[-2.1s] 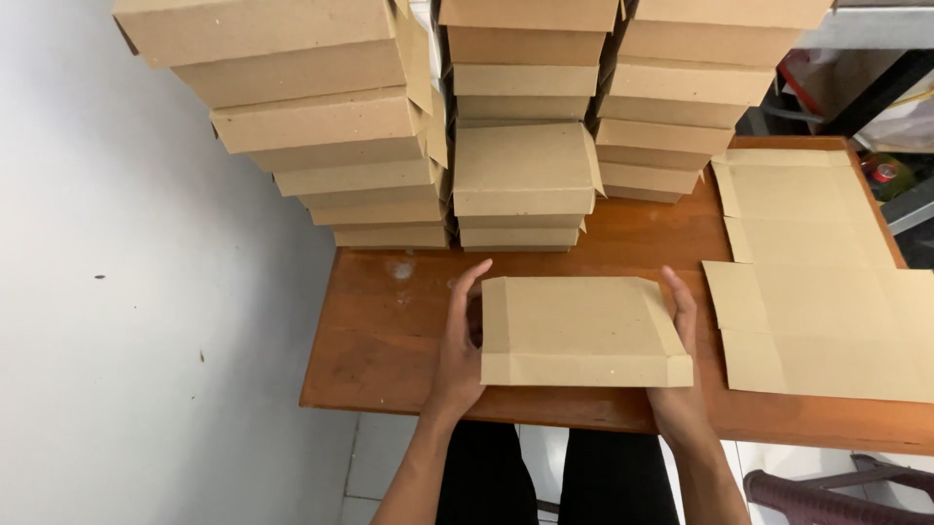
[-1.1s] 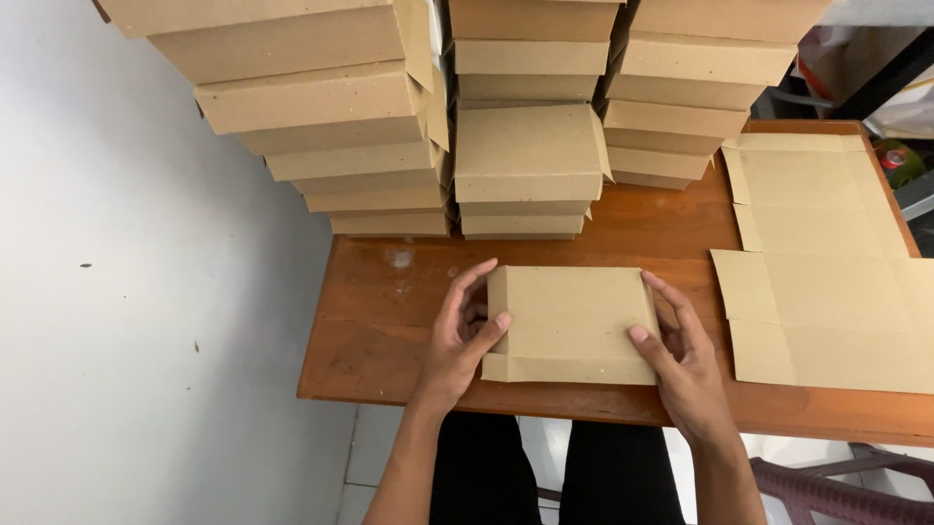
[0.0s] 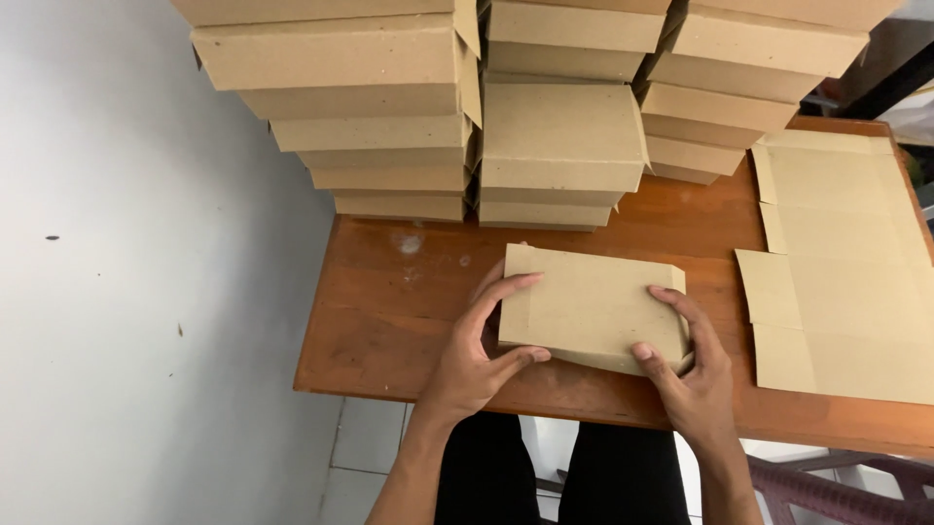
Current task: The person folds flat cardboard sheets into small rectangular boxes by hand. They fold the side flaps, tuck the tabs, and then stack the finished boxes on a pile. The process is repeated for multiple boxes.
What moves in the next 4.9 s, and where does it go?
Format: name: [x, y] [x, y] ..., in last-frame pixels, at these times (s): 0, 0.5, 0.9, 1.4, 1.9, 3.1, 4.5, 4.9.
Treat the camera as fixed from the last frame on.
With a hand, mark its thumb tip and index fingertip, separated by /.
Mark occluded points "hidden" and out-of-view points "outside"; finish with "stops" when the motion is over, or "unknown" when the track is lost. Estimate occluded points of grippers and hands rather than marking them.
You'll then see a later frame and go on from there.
small brown cardboard box: [593, 309] [592, 306] [592, 298] [595, 294] [593, 296] [620, 298] [642, 293] [642, 291]
left hand: [554, 351]/[540, 282] [545, 346]/[521, 275] [537, 329]/[510, 303] [499, 308]/[511, 303] [492, 305]/[514, 286] [523, 315]/[548, 285] [654, 365]/[603, 293] [615, 336]/[607, 291]
right hand: [639, 342]/[656, 297] [640, 340]/[658, 295] [637, 339]/[660, 293] [641, 338]/[660, 293] [640, 343]/[655, 293] [683, 336]/[688, 299] [679, 385]/[683, 307] [666, 369]/[675, 315]

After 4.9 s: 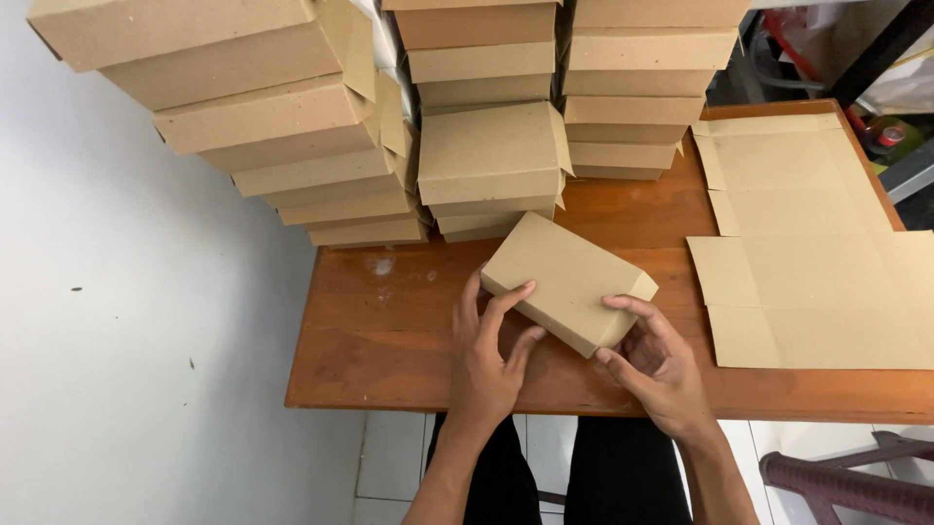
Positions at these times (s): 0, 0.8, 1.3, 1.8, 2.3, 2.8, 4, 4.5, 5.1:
small brown cardboard box: [566, 283] [555, 280] [555, 280] [556, 286] [558, 286] [551, 289] [551, 292] [537, 296] [519, 299]
left hand: [542, 325]/[529, 286] [502, 323]/[486, 294] [490, 319]/[473, 290] [501, 322]/[492, 308] [497, 324]/[497, 326] [486, 327]/[487, 328] [522, 323]/[488, 296] [507, 325]/[492, 287] [480, 333]/[464, 281]
right hand: [602, 354]/[606, 303] [605, 326]/[615, 279] [620, 320]/[631, 279] [617, 319]/[625, 299] [617, 315]/[622, 308] [613, 316]/[615, 308] [584, 319]/[595, 269] [580, 325]/[590, 284] [564, 329]/[569, 287]

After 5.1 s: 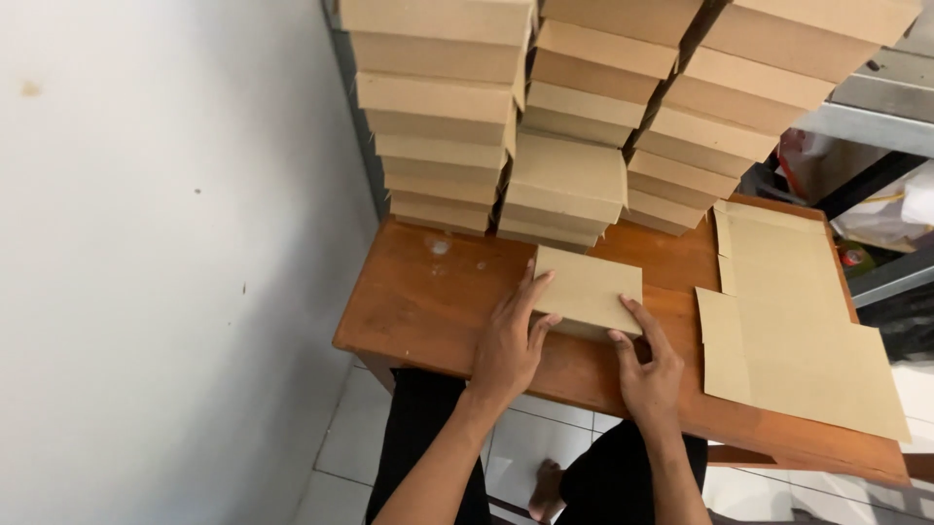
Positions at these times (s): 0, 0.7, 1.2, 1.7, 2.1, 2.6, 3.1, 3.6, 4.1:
small brown cardboard box: [587, 293] [589, 285] [591, 276] [589, 274] [591, 272] [593, 274] [587, 279] [596, 280] [654, 276]
left hand: [554, 311]/[553, 266] [528, 311]/[543, 262] [549, 294]/[564, 270] [560, 303]/[575, 283] [560, 294]/[576, 288] [545, 296]/[565, 269] [534, 301]/[537, 256] [542, 300]/[547, 259] [519, 273]/[534, 263]
right hand: [612, 329]/[625, 295] [619, 339]/[625, 299] [634, 331]/[618, 298] [610, 317]/[604, 307] [609, 312]/[602, 304] [627, 322]/[617, 301] [629, 332]/[630, 295] [616, 332]/[625, 299] [673, 330]/[698, 264]

